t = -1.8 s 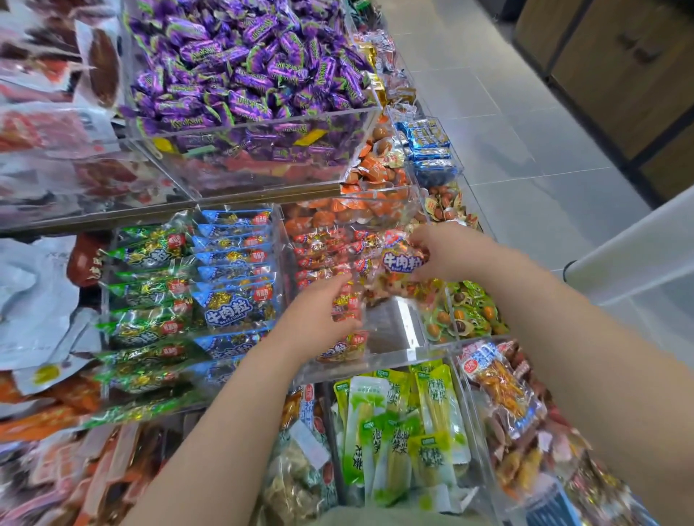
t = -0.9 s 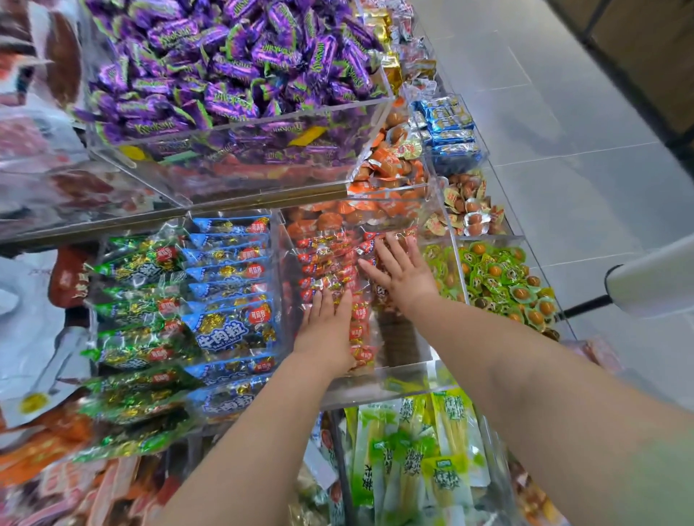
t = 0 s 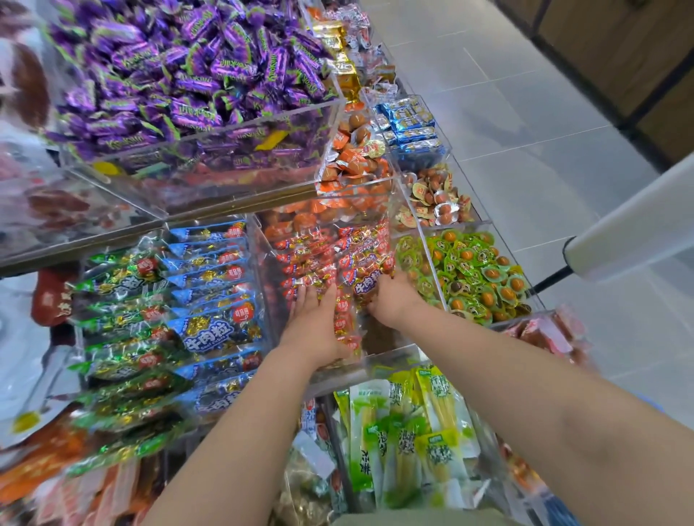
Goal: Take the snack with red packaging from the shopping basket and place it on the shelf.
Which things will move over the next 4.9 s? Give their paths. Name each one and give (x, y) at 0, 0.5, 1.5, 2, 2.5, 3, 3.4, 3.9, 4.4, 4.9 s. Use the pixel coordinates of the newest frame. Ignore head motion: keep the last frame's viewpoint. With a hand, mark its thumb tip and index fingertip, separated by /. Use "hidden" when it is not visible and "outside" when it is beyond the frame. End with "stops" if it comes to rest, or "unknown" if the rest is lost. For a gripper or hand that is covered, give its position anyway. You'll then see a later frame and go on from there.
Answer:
red beef snack packet: (367, 278) (378, 315) hidden hidden hidden hidden hidden hidden hidden hidden
red beef snack packet: hidden hidden hidden hidden outside outside outside outside (626, 493) (632, 488)
left hand: (353, 347)/(331, 279) (396, 401)/(398, 407) outside outside (651, 512)/outside (621, 512)/(615, 519) (623, 501)/(615, 503) outside/(674, 516) (632, 498)/(610, 479) (631, 484)/(626, 479)
right hand: (370, 301)/(380, 284) (422, 405)/(418, 402) outside outside outside outside outside outside outside outside

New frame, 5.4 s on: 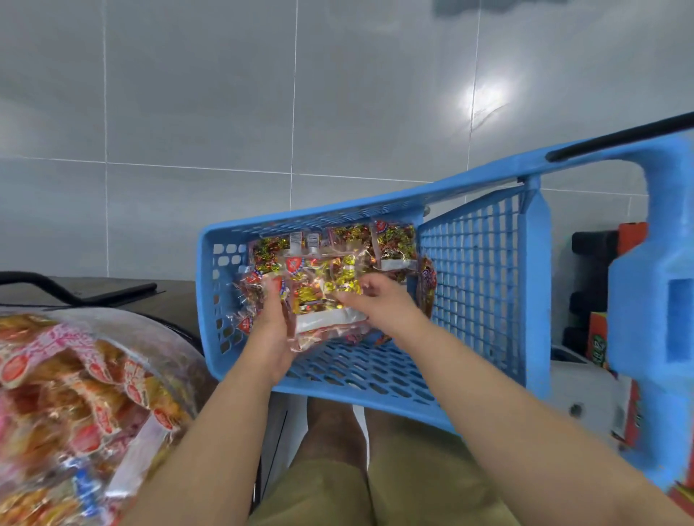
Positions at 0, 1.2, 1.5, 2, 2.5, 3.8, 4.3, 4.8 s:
red beef snack packet: (304, 304) (274, 298) (265, 305) hidden hidden hidden hidden hidden
red beef snack packet: (324, 295) (312, 307) (300, 327) (257, 337) (178, 502) outside outside outside
red beef snack packet: (395, 244) (391, 267) (340, 285) (309, 310) (232, 403) outside outside outside
left hand: (277, 276)/(308, 289) (311, 306)/(304, 300) (305, 315)/(322, 303) (292, 318)/(298, 293) (131, 477)/(194, 410) unknown
right hand: (334, 290)/(350, 278) (399, 285)/(418, 293) (368, 328)/(371, 339) (313, 299)/(345, 251) (213, 408)/(225, 364) outside outside outside

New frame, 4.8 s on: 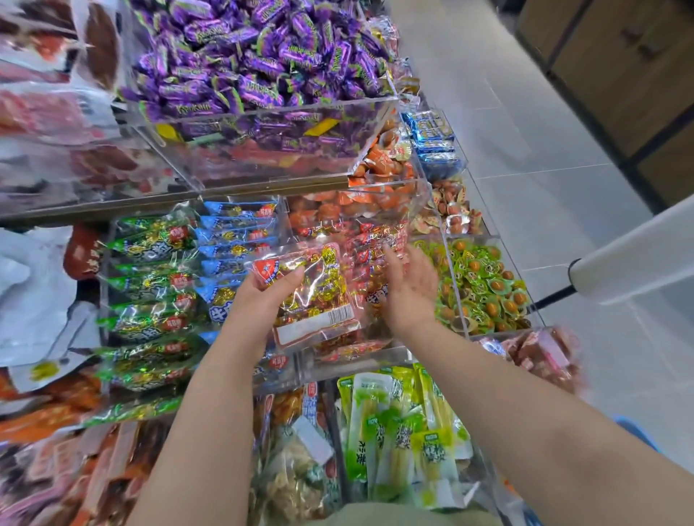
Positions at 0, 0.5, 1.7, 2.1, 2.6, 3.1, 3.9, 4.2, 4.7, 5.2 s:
red beef snack packet: hidden hidden (330, 295) (324, 297) (321, 289) (328, 294) (325, 292) (339, 294) (397, 295) (387, 298)
red beef snack packet: (308, 295) (310, 293) (380, 296) (365, 314) (389, 299) (392, 292) (382, 280) (390, 295) hidden hidden
left hand: (304, 267)/(291, 264) (307, 264)/(296, 261) (330, 262)/(309, 252) (339, 285)/(343, 279) (317, 262)/(304, 249) (319, 267)/(308, 254) (317, 267)/(314, 260) (328, 283)/(331, 270) (381, 350)/(364, 326) (338, 331)/(348, 277)
right hand: (394, 295)/(389, 245) (412, 295)/(388, 246) (386, 256)/(394, 241) (355, 304)/(355, 260) (383, 291)/(390, 280) (394, 289)/(380, 278) (395, 295)/(375, 246) (383, 268)/(380, 234) (413, 280)/(401, 267) (403, 315)/(378, 268)

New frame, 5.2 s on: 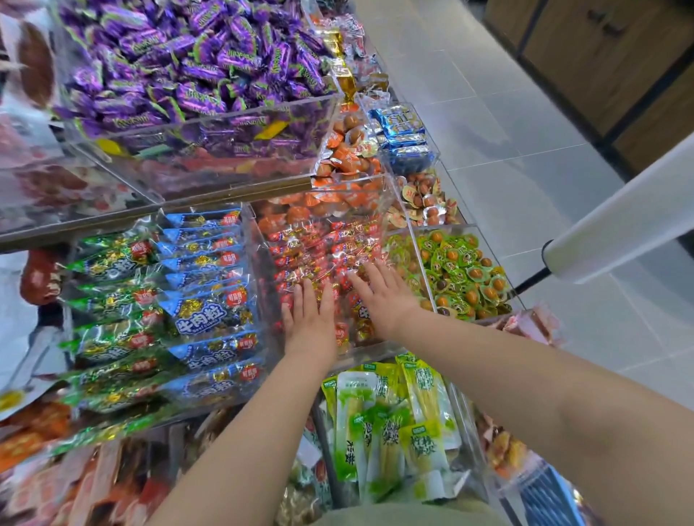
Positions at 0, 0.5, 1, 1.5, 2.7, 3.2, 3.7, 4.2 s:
red beef snack packet: hidden hidden hidden hidden (561, 466) (561, 466) (541, 464) (595, 473)
left hand: (316, 333)/(321, 278) (341, 332)/(313, 277) (343, 327)/(344, 311) (400, 478)/(400, 486) (604, 494)/(613, 506) (596, 446)/(606, 450) (576, 434)/(570, 437) (627, 472)/(615, 464)
right hand: (380, 311)/(351, 267) (381, 303)/(344, 257) (384, 311)/(375, 306) outside outside outside (597, 451)/(585, 467) (627, 498)/(624, 495)

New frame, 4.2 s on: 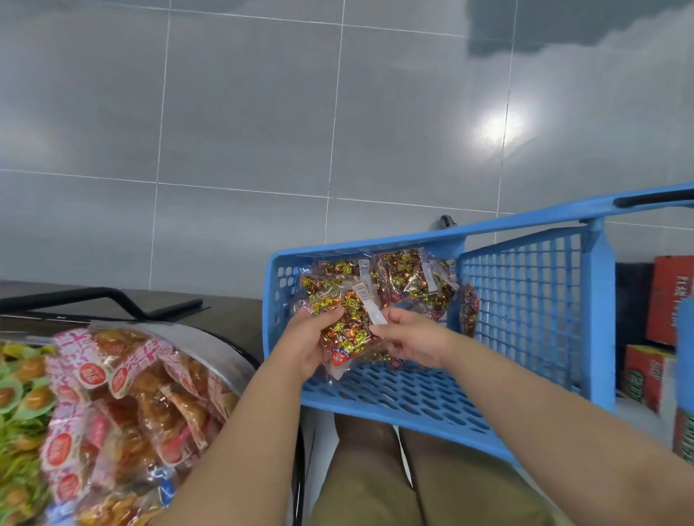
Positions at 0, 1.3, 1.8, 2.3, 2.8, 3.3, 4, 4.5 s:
red beef snack packet: hidden (362, 320) (326, 335) (314, 345) (304, 391) outside outside outside
red beef snack packet: (338, 271) (338, 271) (338, 271) (334, 288) (373, 320) outside outside outside
left hand: (346, 310)/(343, 301) (346, 286)/(344, 295) (324, 315)/(308, 308) (315, 329)/(298, 322) (302, 372)/(287, 365) outside outside outside
right hand: (367, 329)/(366, 326) (358, 320)/(371, 296) (330, 287)/(339, 263) (342, 297)/(345, 299) (399, 305)/(410, 311) outside outside outside

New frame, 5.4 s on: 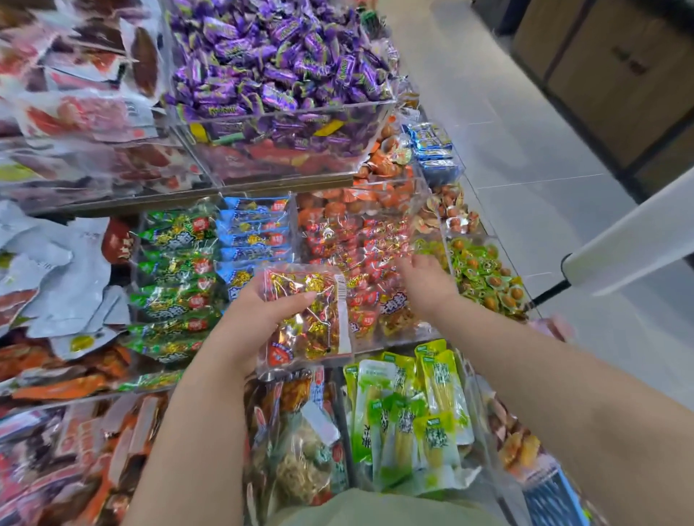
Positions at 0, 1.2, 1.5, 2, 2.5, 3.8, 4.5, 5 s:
red beef snack packet: hidden hidden hidden (326, 302) (327, 319) (316, 288) (318, 291) (300, 281)
red beef snack packet: (305, 314) (316, 304) (348, 313) (416, 250) (350, 284) (390, 299) (394, 291) (396, 278)
red beef snack packet: (395, 302) (390, 287) hidden hidden hidden hidden hidden hidden
left hand: (320, 293)/(292, 267) (335, 281)/(310, 271) (366, 300)/(343, 273) (325, 260)/(293, 258) (344, 279)/(331, 267) (318, 265)/(314, 254) (318, 263)/(316, 256) (295, 254)/(294, 247)
right hand: (419, 292)/(399, 256) (401, 287)/(377, 247) (364, 292)/(360, 266) (436, 233)/(440, 236) (346, 332)/(346, 297) (395, 328)/(374, 273) (403, 316)/(395, 279) (368, 326)/(353, 293)

